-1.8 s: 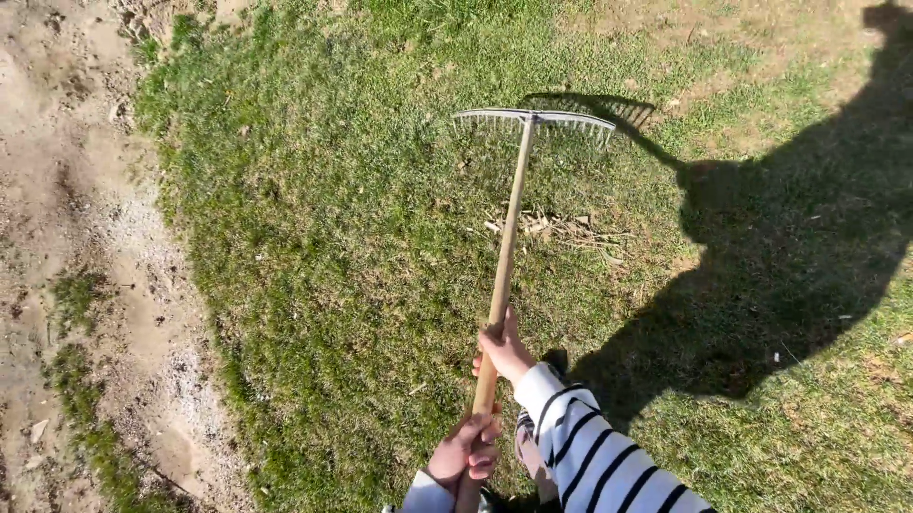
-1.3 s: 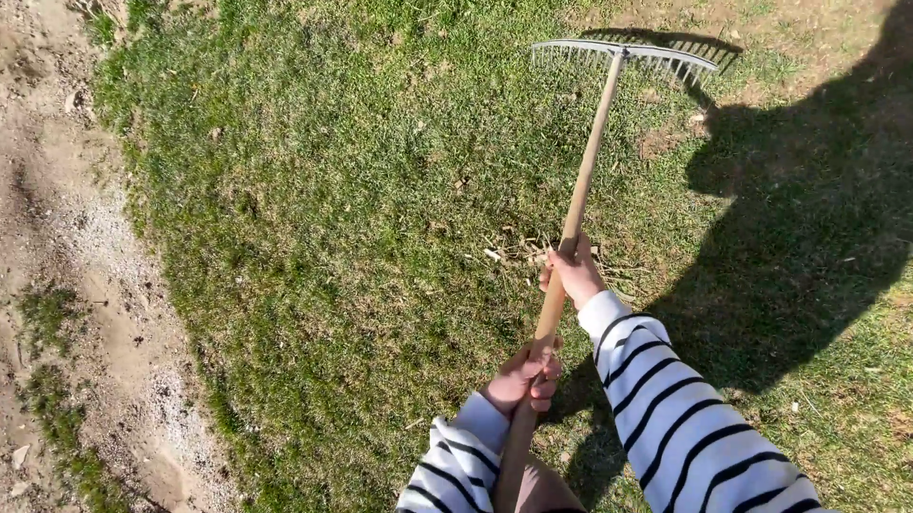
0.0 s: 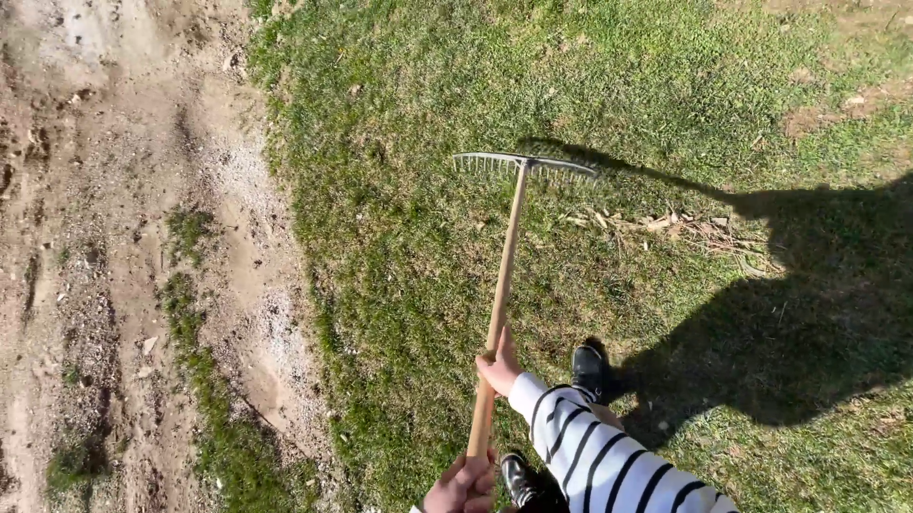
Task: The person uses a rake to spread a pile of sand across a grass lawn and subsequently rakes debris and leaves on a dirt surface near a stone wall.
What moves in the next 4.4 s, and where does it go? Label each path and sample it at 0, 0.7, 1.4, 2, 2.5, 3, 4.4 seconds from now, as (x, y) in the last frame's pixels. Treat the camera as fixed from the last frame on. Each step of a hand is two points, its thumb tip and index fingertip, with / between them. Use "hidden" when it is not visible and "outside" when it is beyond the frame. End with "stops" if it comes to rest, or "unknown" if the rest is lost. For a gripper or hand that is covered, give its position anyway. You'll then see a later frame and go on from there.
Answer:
wooden-handled rake: (502, 285) (587, 93) (591, 30) (628, 14) outside (632, 29) (457, 22)
left hand: (480, 449)/(492, 452) (544, 225)/(561, 242) (592, 129)/(588, 135) (659, 98)/(661, 106) (644, 58)/(645, 64) (671, 100)/(669, 105) (502, 63)/(503, 73)
right hand: (479, 355)/(509, 321) (561, 141)/(561, 133) (578, 118)/(592, 112) (674, 142)/(675, 106) outside (725, 35)/(703, 78) (482, 33)/(482, 36)

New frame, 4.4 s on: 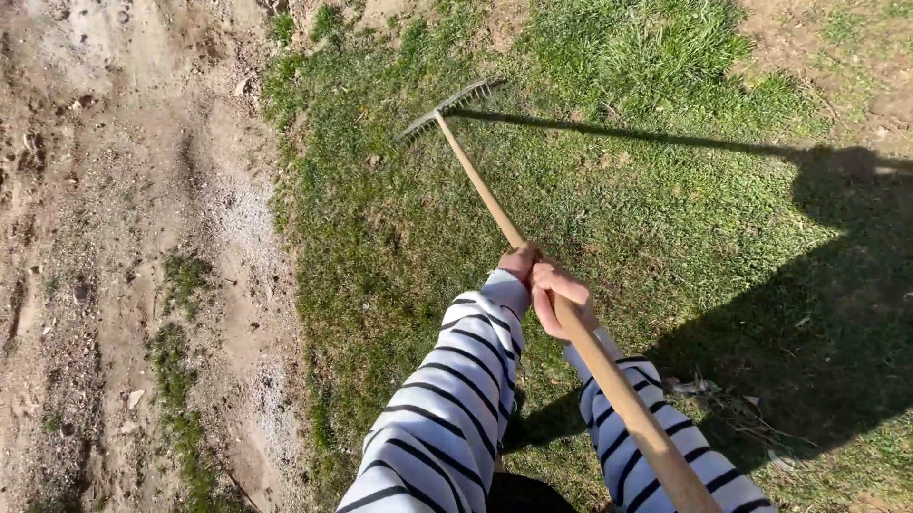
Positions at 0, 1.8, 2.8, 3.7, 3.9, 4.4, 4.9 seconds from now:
wooden-handled rake: (505, 225) (354, 221) (394, 250) (459, 488) (433, 455) (395, 370) (432, 439)
left hand: (547, 253)/(546, 255) (394, 218)/(397, 220) (446, 262)/(448, 269) (508, 405)/(501, 408) (483, 390)/(482, 394) (455, 367)/(457, 358) (483, 407)/(482, 406)
right hand: (536, 287)/(537, 292) (442, 335)/(434, 348) (458, 316)/(461, 315) outside outside (424, 468)/(430, 478) outside

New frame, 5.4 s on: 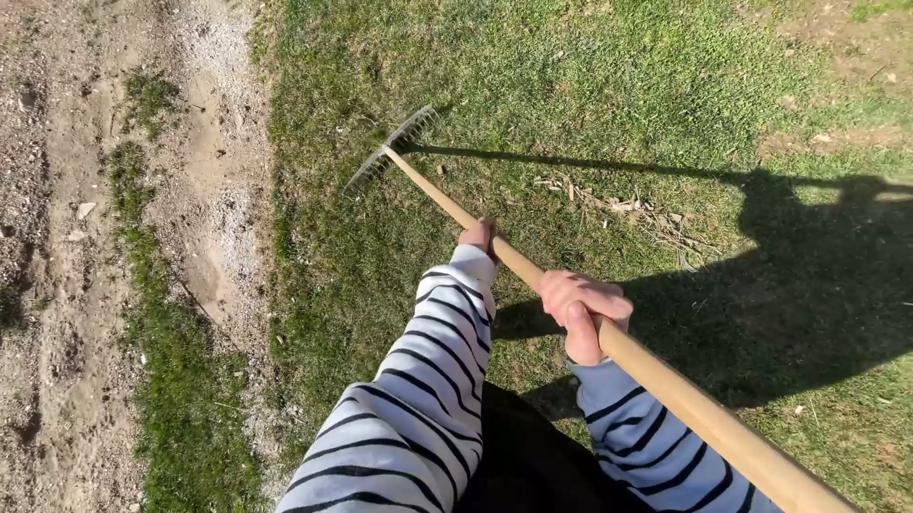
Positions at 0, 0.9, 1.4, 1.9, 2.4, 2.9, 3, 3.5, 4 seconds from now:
wooden-handled rake: (461, 217) (368, 177) (379, 213) (452, 300) (414, 284) (357, 224) (357, 219) (369, 243) (415, 331)
left hand: (498, 229)/(501, 234) (418, 194)/(420, 208) (420, 226)/(421, 242) (488, 284)/(490, 288) (457, 272)/(457, 274) (396, 222)/(403, 235) (408, 224)/(415, 242) (421, 260)/(418, 268) (457, 315)/(459, 322)
right hand: (591, 284)/(598, 313) (400, 219)/(404, 234) (431, 292)/(436, 308) (565, 433)/(557, 445) (556, 397)/(541, 410) (391, 251)/(388, 260) (401, 250)/(398, 262) (437, 279)/(433, 297) (515, 415)/(504, 423)

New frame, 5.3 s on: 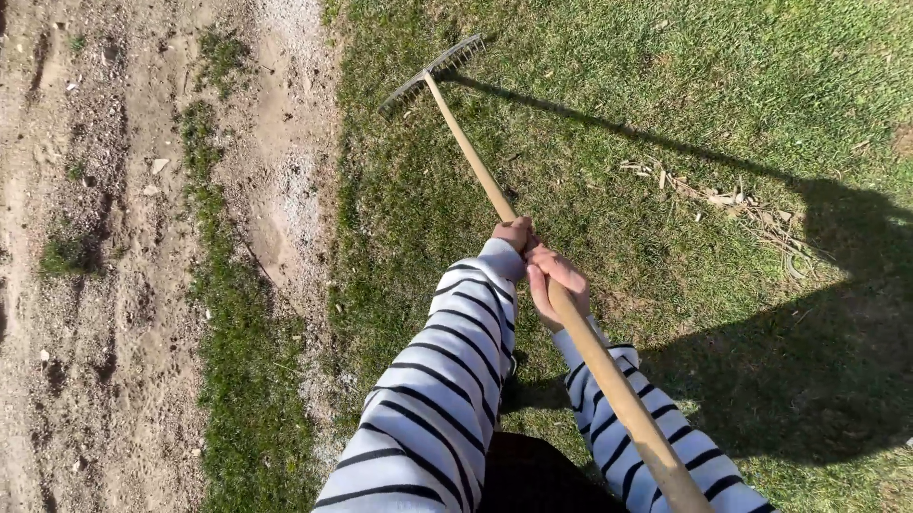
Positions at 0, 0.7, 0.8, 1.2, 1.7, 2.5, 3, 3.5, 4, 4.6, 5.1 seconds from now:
wooden-handled rake: (498, 200) (511, 301) (521, 334) (559, 447) (620, 360) (638, 281) (631, 399) outside (663, 511) (619, 436) outside
left hand: (536, 223)/(537, 236) (548, 301)/(540, 306) (554, 324)/(544, 328) (580, 396)/(575, 390) (631, 348)/(629, 355) (649, 300)/(639, 307) (648, 421)/(625, 410) outside outside (624, 448)/(604, 442) outside
right hand: (528, 271)/(531, 278) (586, 437)/(583, 450) (601, 472)/(600, 488) outside outside (669, 397)/(671, 401) outside outside outside outside outside

